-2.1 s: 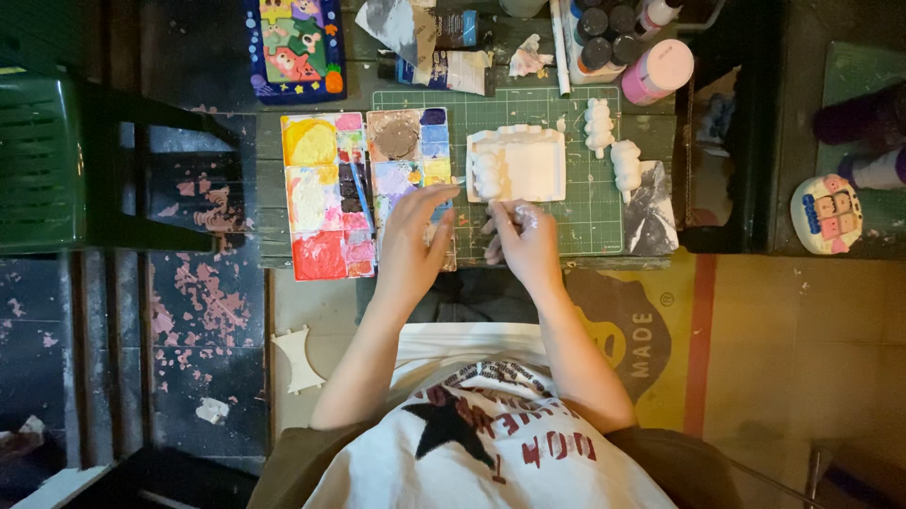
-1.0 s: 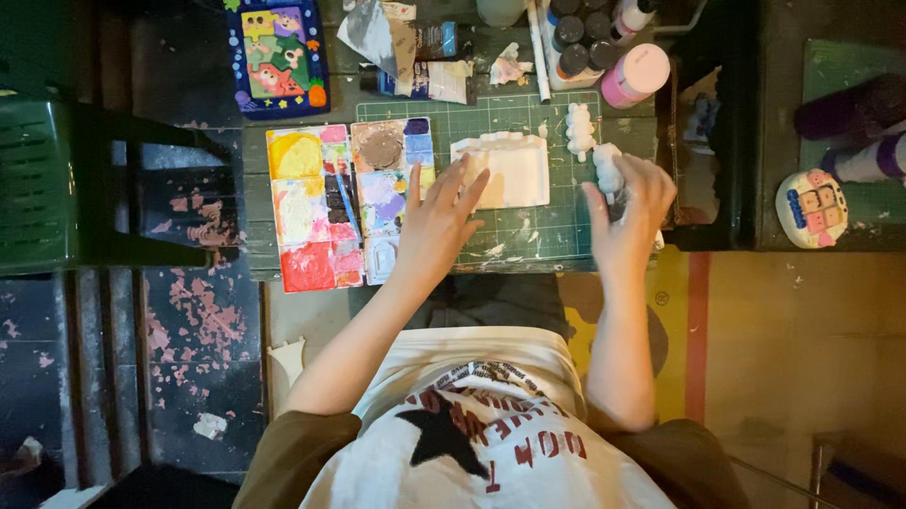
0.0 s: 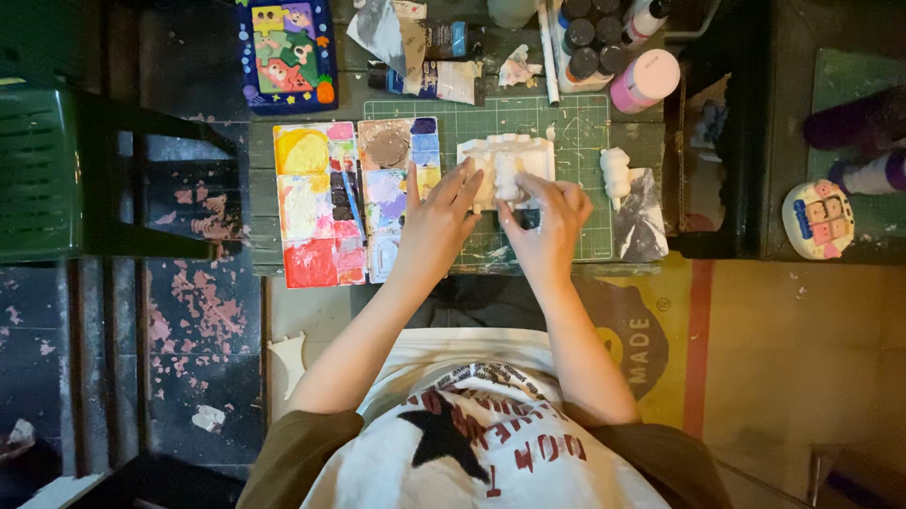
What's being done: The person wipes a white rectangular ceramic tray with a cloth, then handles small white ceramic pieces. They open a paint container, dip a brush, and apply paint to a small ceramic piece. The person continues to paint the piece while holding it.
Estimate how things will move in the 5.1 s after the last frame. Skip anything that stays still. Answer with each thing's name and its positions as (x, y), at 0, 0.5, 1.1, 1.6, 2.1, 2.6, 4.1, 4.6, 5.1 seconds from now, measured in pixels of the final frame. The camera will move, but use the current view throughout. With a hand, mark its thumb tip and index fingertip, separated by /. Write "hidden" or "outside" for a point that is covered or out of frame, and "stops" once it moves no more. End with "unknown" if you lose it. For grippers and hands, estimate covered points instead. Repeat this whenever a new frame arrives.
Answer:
white rectangular ceramic tray: (507, 173) (505, 172) (504, 172) (506, 171) (533, 141) (542, 142) stops
small white ceramic figurine: (483, 175) (482, 176) (482, 176) (491, 167) (502, 156) (515, 143) stops
small white ceramic figurine: (508, 174) (513, 173) (525, 174) (569, 144) stops
small white ceramic figurine: (614, 174) (614, 174) (614, 174) (611, 174) (616, 167) (536, 205) (528, 222) (510, 226) (526, 221)
left hand: (475, 219)/(478, 171) (474, 220)/(477, 171) (484, 224)/(483, 161) (488, 212)/(483, 133) (522, 180)/(515, 100) (519, 194)/(553, 177) (523, 241)/(525, 195) (505, 241)/(508, 204) (379, 217)/(385, 209)
right hand: (498, 205)/(517, 179) (514, 201)/(534, 177) (525, 203)/(541, 188) (590, 202)/(628, 175) (603, 196)/(628, 180) (536, 248)/(538, 231) (539, 269)/(517, 282) (509, 266)/(506, 267) (537, 256)/(533, 256)

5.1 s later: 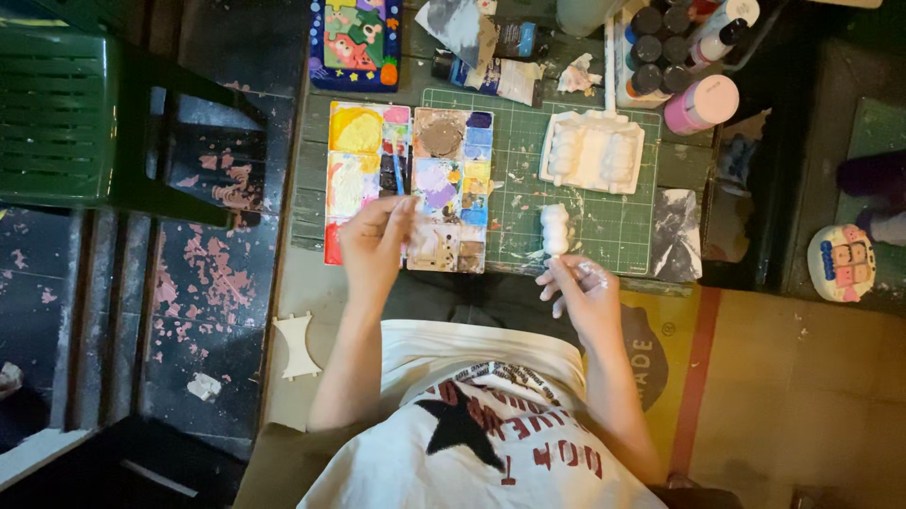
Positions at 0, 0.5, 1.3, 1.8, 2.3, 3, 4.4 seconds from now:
small white ceramic figurine: (555, 229) (541, 221) stops
Mont Marte acrylic paint tube: (507, 38) (507, 38) (517, 45) outside (437, 192) (384, 239) (393, 217)
black paint tube cap: (544, 42) (544, 42) (568, 38) (584, 35) (511, 242) (456, 251) (472, 245)
left hand: (407, 206)/(414, 200) (381, 200)/(422, 187) (385, 213)/(406, 191) (456, 215)/(471, 192) (479, 202)/(494, 187) (405, 223)/(419, 221) (420, 215)/(436, 205)
right hand: (555, 265)/(550, 265) (541, 254)/(546, 262) (561, 49)/(556, 24) (571, 62)/(592, 17) (516, 254)/(506, 214) (452, 255)/(444, 226) (484, 258)/(489, 244)

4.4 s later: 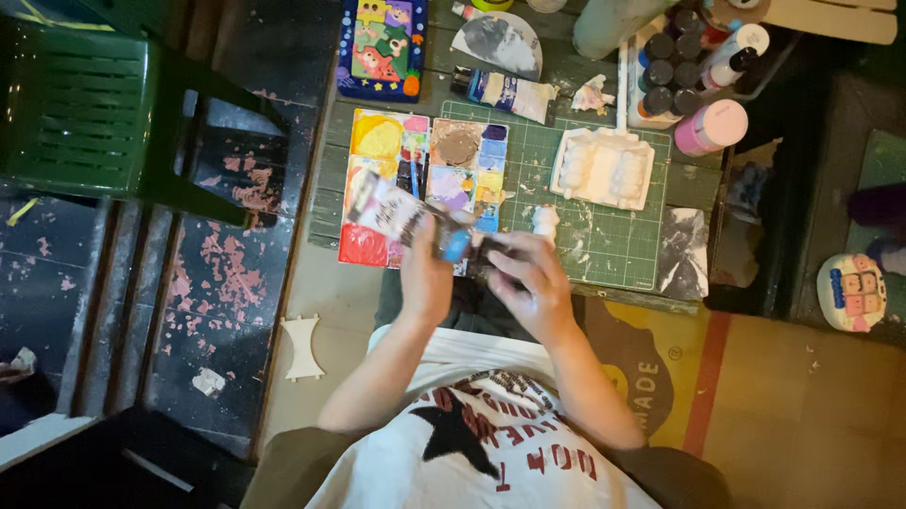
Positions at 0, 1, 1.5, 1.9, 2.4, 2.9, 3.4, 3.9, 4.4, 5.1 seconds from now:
Mont Marte acrylic paint tube: (406, 221) (430, 91) (437, 88) (443, 93) (440, 90) (448, 89) (414, 77) (407, 99) (430, 165) (443, 200)
black paint tube cap: (481, 252) (577, 230) (585, 232) (587, 232) (592, 233) (599, 233) (596, 230) (558, 213) (501, 195) (528, 225)
left hand: (432, 223)/(448, 215) (460, 75)/(454, 74) (463, 77)/(455, 79) (466, 88)/(452, 82) (463, 83)/(458, 79) (467, 86)/(459, 85) (442, 64)/(437, 83) (413, 67)/(414, 105) (419, 134)/(447, 151) (440, 184)/(458, 187)
right hand: (492, 268)/(497, 254) (566, 246)/(595, 230) (571, 249)/(602, 233) (573, 250)/(605, 232) (577, 249)/(611, 233) (582, 248)/(616, 233) (581, 246)/(616, 227) (553, 236)/(577, 203) (502, 218)/(515, 188) (537, 223)/(531, 197)

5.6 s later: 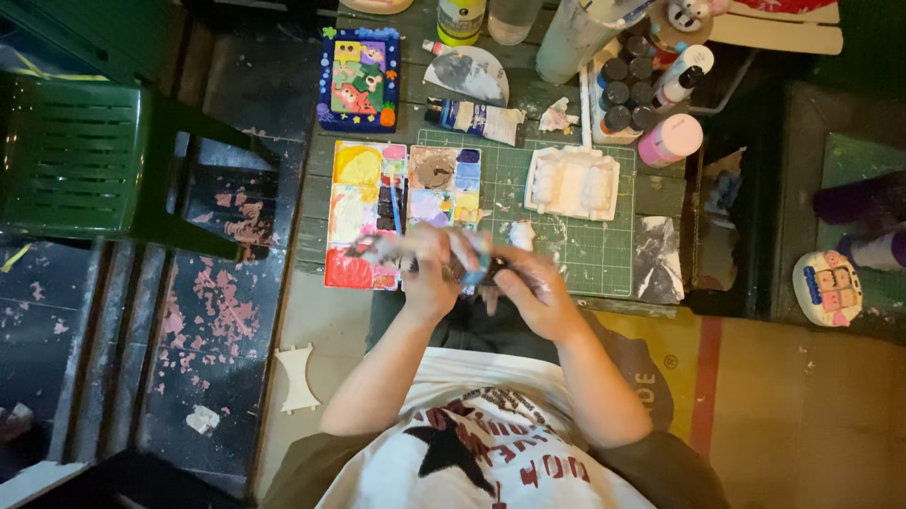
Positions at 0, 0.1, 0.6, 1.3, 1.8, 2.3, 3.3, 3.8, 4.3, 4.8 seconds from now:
Mont Marte acrylic paint tube: (418, 257) (420, 265) (420, 266) (512, 83) (518, 88) stops
black paint tube cap: (497, 271) (494, 282) (514, 214) (541, 125) stops
small white paint bottle: (685, 69) (685, 69) (685, 69) (685, 69) (701, 60) (709, 70) (472, 315) (416, 278) (344, 231) (318, 242)
round white bottle cap: (698, 58) (698, 58) (698, 58) (698, 58) hidden hidden (493, 309) (565, 254) (587, 240) (587, 240)
left hand: (424, 252)/(441, 252) (432, 254)/(447, 259) (447, 261)/(451, 246) (410, 210)/(437, 191) (417, 207)/(437, 192) (450, 212)/(465, 201) (469, 348)/(478, 328) (421, 305)/(429, 290) (385, 236)/(353, 205) (367, 243)/(327, 221)
right hand: (497, 274)/(481, 252) (501, 254)/(472, 280) (493, 244)/(502, 297) (554, 123)/(570, 104) (676, 54)/(695, 52) (691, 47)/(707, 48) (482, 335)/(474, 294) (552, 282)/(562, 250) (588, 256)/(618, 224) (463, 258)/(444, 243)

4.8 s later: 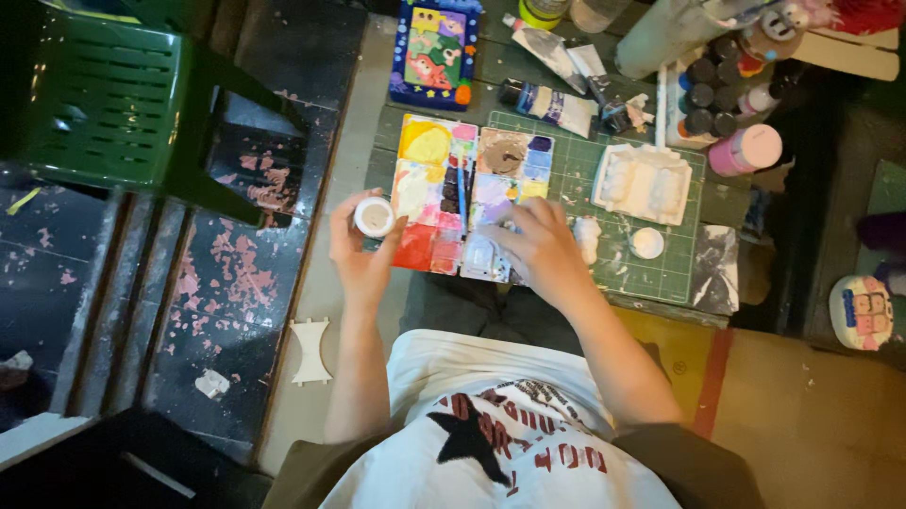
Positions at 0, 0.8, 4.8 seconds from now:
small white paint bottle: (374, 218) (362, 225) (551, 160)
blue paintbrush: (462, 192) (492, 187) (747, 19)
left hand: (402, 223)/(365, 196) (394, 231)/(359, 205) (540, 195)/(535, 124)
right hand: (501, 248)/(485, 230) (505, 201)/(506, 186) (758, 35)/(778, 32)

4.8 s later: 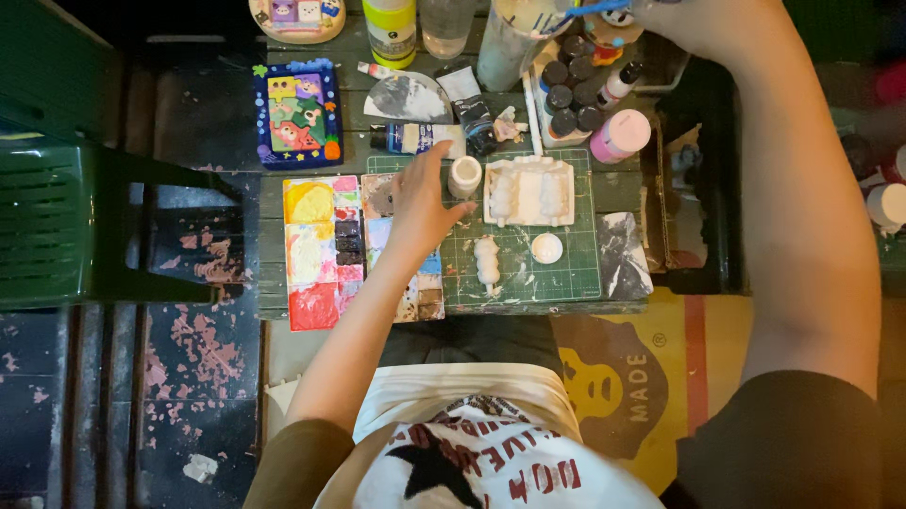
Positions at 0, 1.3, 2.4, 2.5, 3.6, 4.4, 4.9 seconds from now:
blue paintbrush: (597, 7) (645, 287) (613, 232) (622, 235) (654, 264) (574, 253) (537, 225)
crumpled newspaper sheet: hidden (631, 189) (661, 219) (672, 223) (673, 193) (625, 192) (632, 185)
left hand: (471, 208)/(445, 144) (627, 315)/(629, 309) (605, 254)/(599, 258) (611, 258)/(604, 264) (629, 278)/(626, 296) (555, 269)/(564, 289) (526, 248)/(538, 264)
right hand: (630, 12)/(649, 4) (616, 322)/(617, 320) (645, 243)/(650, 249) (650, 254)/(654, 259) (675, 236)/(661, 218) (595, 196)/(602, 190) (603, 216)/(604, 214)

